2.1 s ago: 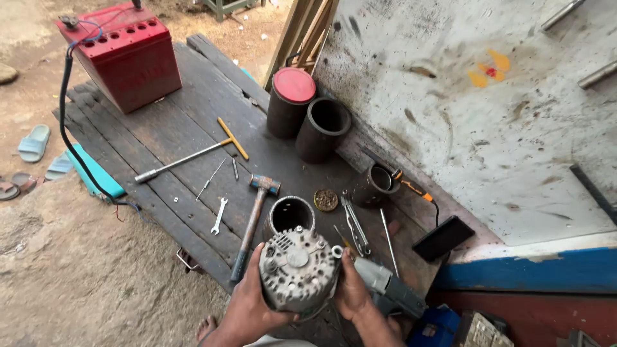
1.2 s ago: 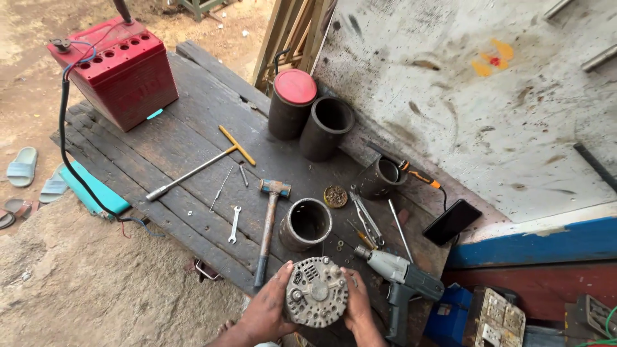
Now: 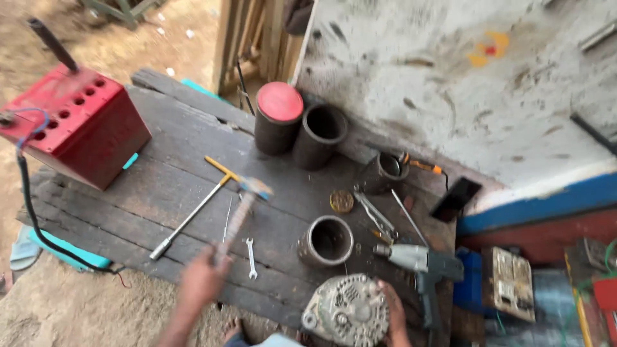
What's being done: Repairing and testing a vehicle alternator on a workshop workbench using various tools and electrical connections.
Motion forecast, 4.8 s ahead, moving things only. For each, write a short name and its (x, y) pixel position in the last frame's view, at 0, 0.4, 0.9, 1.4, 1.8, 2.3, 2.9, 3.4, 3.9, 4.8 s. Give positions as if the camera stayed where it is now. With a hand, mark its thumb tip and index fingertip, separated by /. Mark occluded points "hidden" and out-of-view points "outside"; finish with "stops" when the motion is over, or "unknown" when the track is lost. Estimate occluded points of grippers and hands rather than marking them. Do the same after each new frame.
grey alternator: (349, 310) (350, 312) (345, 316) (334, 316) (333, 315) (333, 315) (337, 315) (337, 318) (341, 314) (357, 306)
hammer: (238, 220) (133, 185) (133, 191) stops
hollow steel cylinder: (327, 242) (327, 242) (321, 245) (304, 199) (324, 177) (344, 163) (351, 157) stops
thin bent metal rod: hidden (344, 254) (344, 254) (344, 254) (344, 254) (344, 254) (344, 254) (334, 252) (275, 214) outside
left hand: (229, 257)/(212, 243) (128, 217)/(114, 208) (321, 253)/(295, 249) (297, 208)/(292, 201) (319, 176)/(317, 177) (325, 152)/(332, 156) (320, 243)/(325, 232) (325, 258)/(329, 255) (265, 234)/(265, 228) (226, 308)/(230, 326)
right hand: (384, 288)/(375, 286) (384, 288)/(375, 286) (381, 294)/(371, 292) (374, 301)/(365, 303) (370, 302)/(361, 302) (370, 302)/(361, 304) (375, 299)/(365, 299) (374, 299)/(365, 298) (379, 298)/(369, 297) (387, 299)/(379, 283)

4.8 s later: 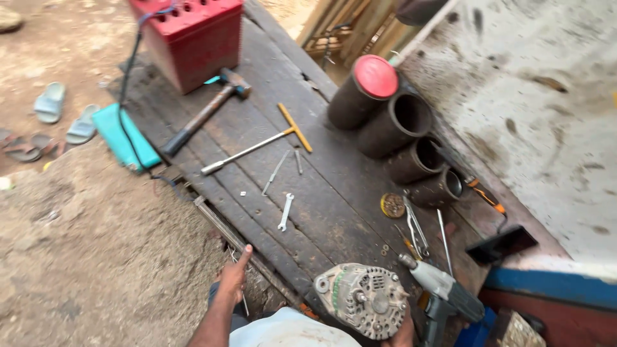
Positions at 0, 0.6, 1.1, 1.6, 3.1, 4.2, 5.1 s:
grey alternator: (366, 300) (370, 301) (364, 299) (360, 302) (370, 297) (371, 285) (371, 285)
small open-ended spanner: (285, 212) (285, 212) (285, 212) (276, 226) hidden hidden hidden
left hand: (248, 247)/(243, 265) (203, 257)/(201, 259) (269, 254)/(259, 246) (272, 238)/(267, 225) (251, 203)/(246, 202) (380, 241)/(385, 232) (379, 242)/(375, 244)
right hand: (400, 306)/(395, 289) (407, 295)/(393, 288) (402, 295)/(385, 288) (400, 298)/(387, 292) (402, 295)/(390, 288) (386, 258)/(393, 254) (405, 277)/(405, 274)

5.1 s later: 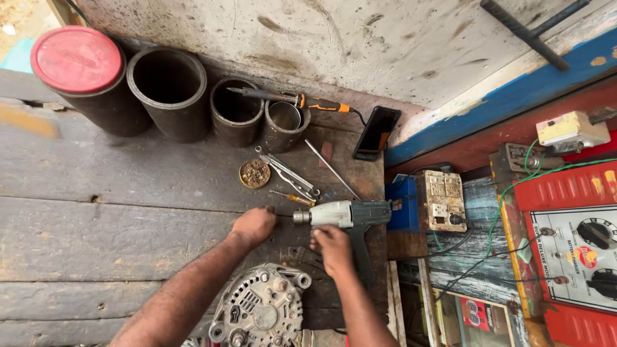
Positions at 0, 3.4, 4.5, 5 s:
left hand: (271, 221)/(271, 223) outside/(169, 344) unknown

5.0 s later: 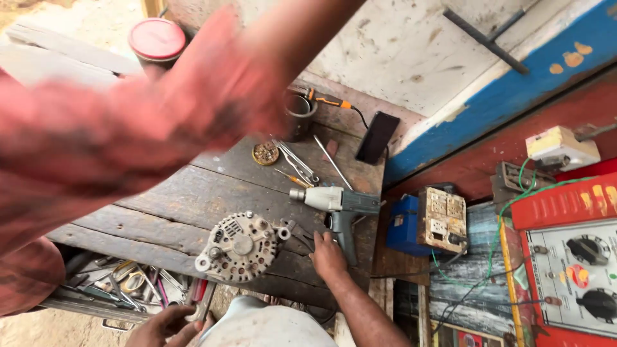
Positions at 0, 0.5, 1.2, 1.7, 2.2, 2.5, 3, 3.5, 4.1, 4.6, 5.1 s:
dark pliers: (307, 240) (304, 279) hidden hidden hidden hidden hidden hidden hidden hidden hidden
bunch of steel spanners: (297, 162) (297, 162) (297, 162) (294, 162) (292, 151) (286, 148) (296, 150) (285, 154) (137, 293) hidden hidden
left hand: (202, 326)/(194, 315) (192, 336)/(190, 332) (163, 319)/(165, 310) (161, 274)/(158, 269) (159, 305)/(151, 304) (158, 299)/(151, 301) (176, 279)/(169, 277) (148, 275)/(142, 273) (190, 323)/(188, 319) outside/(167, 341) (55, 176)/(65, 174)
right hand: (311, 257)/(317, 231) (316, 287)/(321, 274) (165, 329)/(164, 307) (305, 179)/(312, 174) (302, 167)/(307, 154) (296, 169)/(301, 151) (309, 164)/(312, 152) (296, 172)/(298, 162) (170, 307)/(175, 293) (121, 333)/(131, 294) (339, 187)/(346, 185)

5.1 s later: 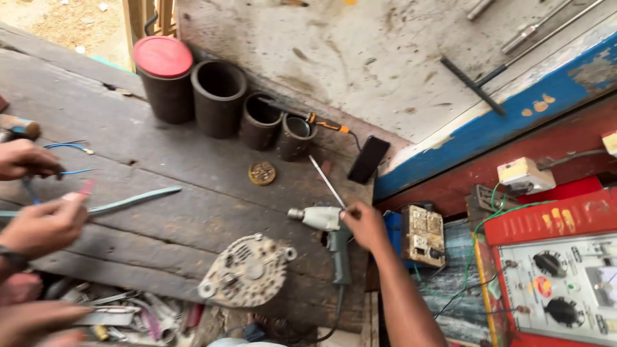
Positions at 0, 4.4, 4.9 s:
steel T-wrench with dark handle: (329, 183) (322, 192) (384, 151)
right hand: (340, 216)/(346, 215) (345, 220)/(346, 213) (388, 208)/(385, 190)

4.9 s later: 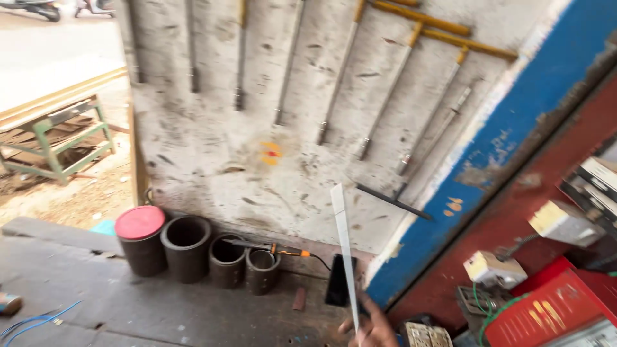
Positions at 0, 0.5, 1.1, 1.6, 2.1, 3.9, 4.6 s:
steel T-wrench with dark handle: (346, 258) (213, 119) (184, 23) (189, 33) (178, 111) hidden hidden
grey electric impact wrench: hidden hidden hidden hidden outside (335, 341) (345, 341)
right hand: (358, 324)/(353, 301) (226, 193)/(227, 160) (187, 93)/(186, 55) (187, 118)/(194, 70) (250, 282)/(254, 256) outside outside

